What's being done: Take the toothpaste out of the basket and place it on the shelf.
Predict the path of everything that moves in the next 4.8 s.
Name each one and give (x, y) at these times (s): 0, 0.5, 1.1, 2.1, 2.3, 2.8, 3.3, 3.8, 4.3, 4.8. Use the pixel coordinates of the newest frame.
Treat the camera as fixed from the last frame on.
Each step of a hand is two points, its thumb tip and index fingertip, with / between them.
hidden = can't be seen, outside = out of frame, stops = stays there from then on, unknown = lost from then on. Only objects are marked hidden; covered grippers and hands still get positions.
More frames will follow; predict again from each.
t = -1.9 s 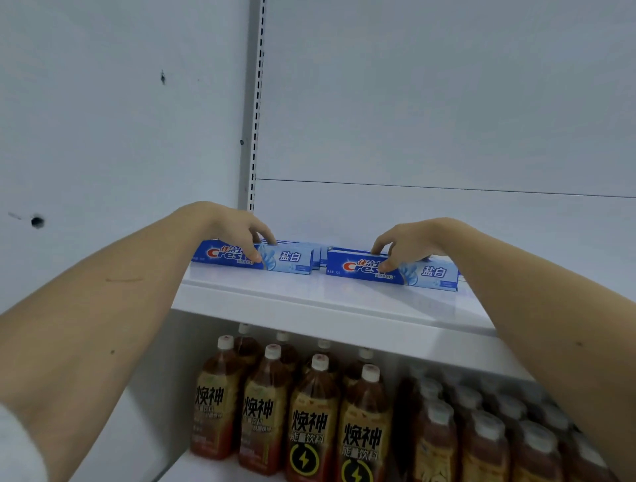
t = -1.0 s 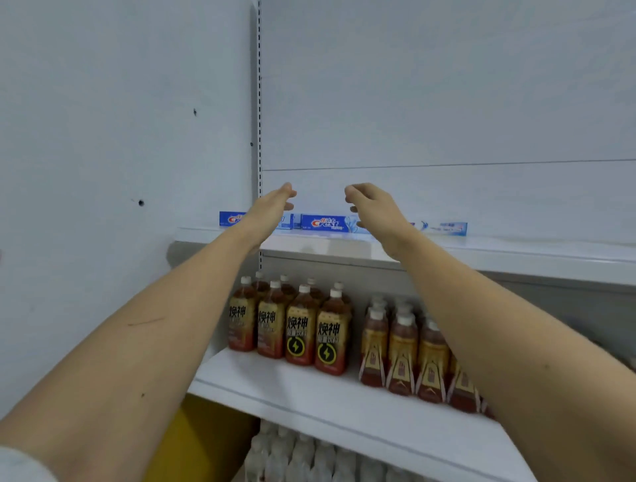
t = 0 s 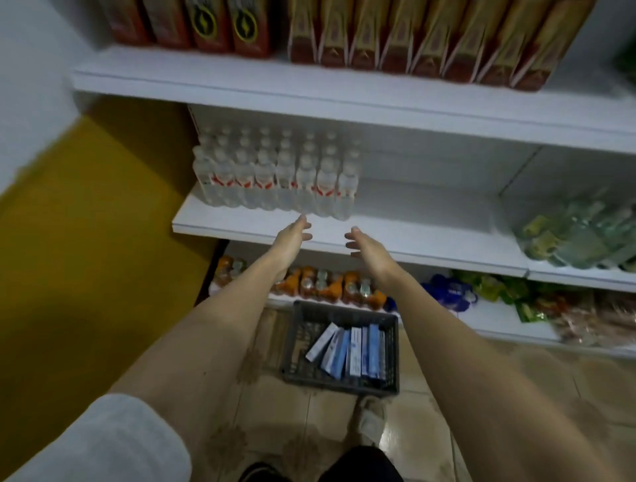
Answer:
blue Crest toothpaste box: (340, 354) (340, 354) (343, 348) (342, 347) (338, 345) (333, 334) (331, 277) (323, 233) (312, 182) outside
blue Crest toothpaste box: (374, 350) (374, 350) (373, 342) (367, 348) (366, 347) (367, 337) (374, 282) (380, 230) (401, 177) outside
left hand: (306, 219)/(314, 228) (367, 312)/(369, 320) (343, 358)/(339, 351) (345, 338)/(338, 333) (343, 333)/(331, 327) (333, 314)/(325, 322) (320, 256)/(320, 266) (342, 232)/(338, 222) (334, 188)/(337, 177) outside
right hand: (357, 229)/(348, 238) (396, 323)/(395, 332) (367, 348)/(382, 341) (371, 344)/(365, 346) (365, 333)/(358, 343) (354, 336)/(359, 335) (357, 283)/(369, 274) (358, 233)/(373, 222) (375, 168)/(393, 163) outside

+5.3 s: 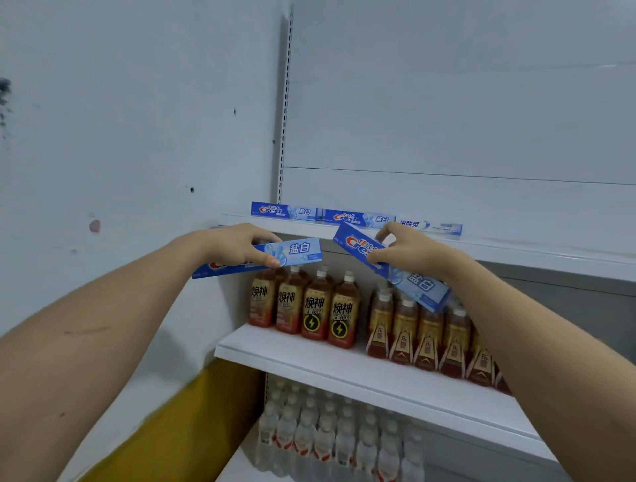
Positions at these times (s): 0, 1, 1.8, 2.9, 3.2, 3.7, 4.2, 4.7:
blue Crest toothpaste box: (258, 257) (278, 205) (281, 211) (281, 211) hidden hidden hidden hidden
blue Crest toothpaste box: (392, 266) (363, 214) (358, 219) (358, 219) hidden hidden hidden hidden
left hand: (281, 259)/(288, 246) (287, 208)/(289, 197) (305, 203)/(304, 194) (325, 346)/(333, 351) (355, 474)/(359, 480) outside outside outside
right hand: (367, 255)/(374, 243) (347, 210)/(349, 199) (351, 201)/(355, 199) (373, 362)/(357, 365) outside outside outside outside

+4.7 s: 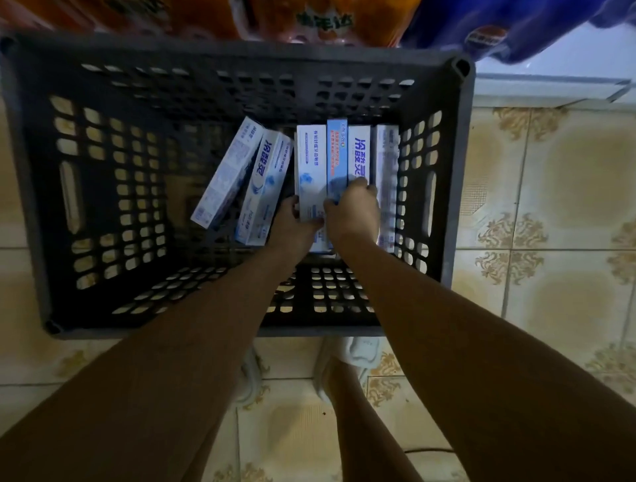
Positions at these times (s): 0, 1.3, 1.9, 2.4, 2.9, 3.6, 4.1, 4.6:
blue Crest toothpaste box: (337, 179) (280, 191) (197, 230) (174, 218) (23, 165) hidden hidden hidden
white Lengsuanling toothpaste box: (311, 184) (271, 210) (274, 203) (278, 210) (304, 191) hidden hidden hidden
left hand: (323, 222)/(309, 205) (273, 150)/(229, 140) (220, 236)/(208, 210) (199, 219)/(173, 193) (77, 194)/(28, 97) unknown
right hand: (331, 202)/(349, 189) (307, 204)/(296, 194) (284, 186)/(296, 197) (293, 200)/(279, 206) (206, 160)/(274, 157) unknown

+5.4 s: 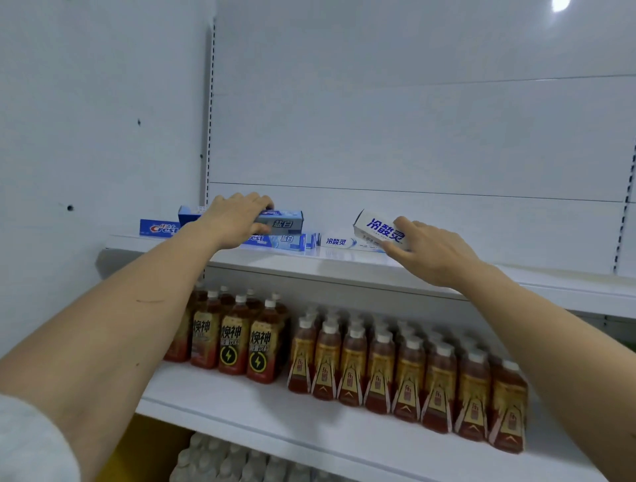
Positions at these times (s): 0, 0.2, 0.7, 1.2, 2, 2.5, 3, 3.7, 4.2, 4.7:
blue Crest toothpaste box: (241, 221) (247, 226) (252, 237) stops
white Lengsuanling toothpaste box: (405, 241) (401, 235) (414, 230) (423, 242) (430, 252) (430, 252) (430, 252) hidden hidden hidden
left hand: (269, 227)/(268, 210) (265, 232)/(271, 218) (290, 216)/(288, 208) (349, 200)/(340, 203) (348, 195)/(338, 199) (356, 205)/(348, 216) (339, 210)/(353, 220) outside outside outside
right hand: (387, 240)/(400, 237) (381, 233)/(388, 221) (395, 232)/(401, 214) (414, 246)/(413, 235) (414, 241)/(410, 232) (401, 201)/(398, 212) (448, 224)/(421, 228) outside outside outside

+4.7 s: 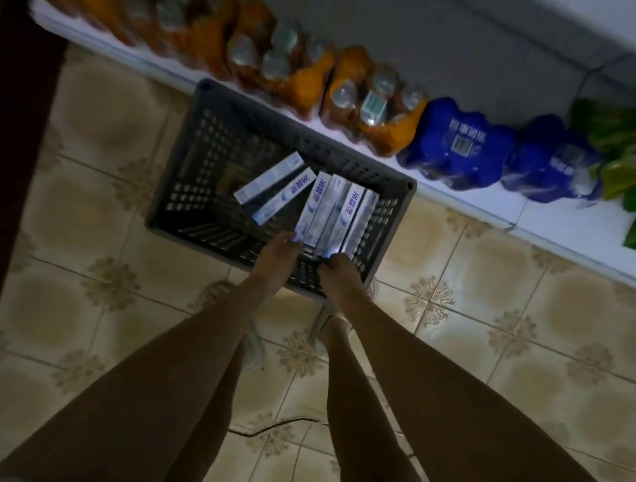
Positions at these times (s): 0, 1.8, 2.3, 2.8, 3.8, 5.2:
white Lengsuanling toothpaste box: (312, 209) (281, 218) (251, 231) hidden hidden hidden
white Lengsuanling toothpaste box: (345, 221) (324, 224) (303, 221) hidden hidden hidden
left hand: (308, 244)/(303, 245) (292, 253)/(303, 229) unknown
right hand: (325, 266)/(323, 268) (328, 207)/(310, 218) (280, 209)/(290, 214) unknown

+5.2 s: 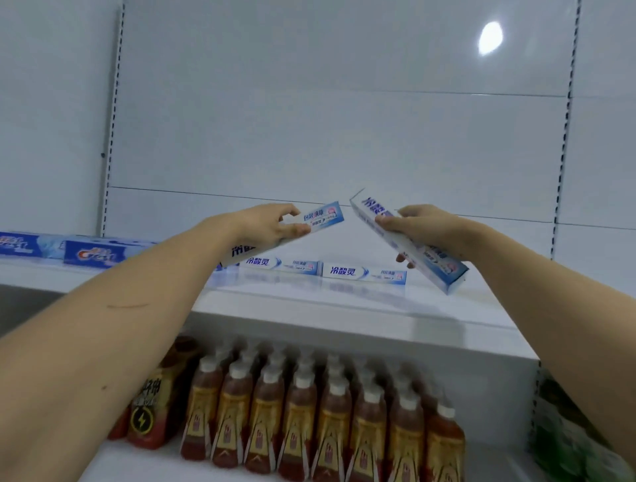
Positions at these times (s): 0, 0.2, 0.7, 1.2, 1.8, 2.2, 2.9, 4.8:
white Lengsuanling toothpaste box: (281, 235) (294, 244) (286, 267) (277, 266) (277, 266) (277, 266) hidden hidden
white Lengsuanling toothpaste box: (408, 241) (400, 257) (381, 276) (384, 279) (384, 279) (384, 279) hidden hidden
left hand: (310, 225)/(300, 214) (314, 242)/(307, 231) (297, 268)/(291, 253) (307, 228)/(295, 227) (247, 219)/(260, 230) (151, 392)/(201, 369) outside outside
right hand: (377, 220)/(388, 232) (371, 251)/(379, 245) (361, 278)/(357, 263) (355, 238)/(356, 236) (324, 234)/(315, 243) (320, 407)/(290, 387) outside outside

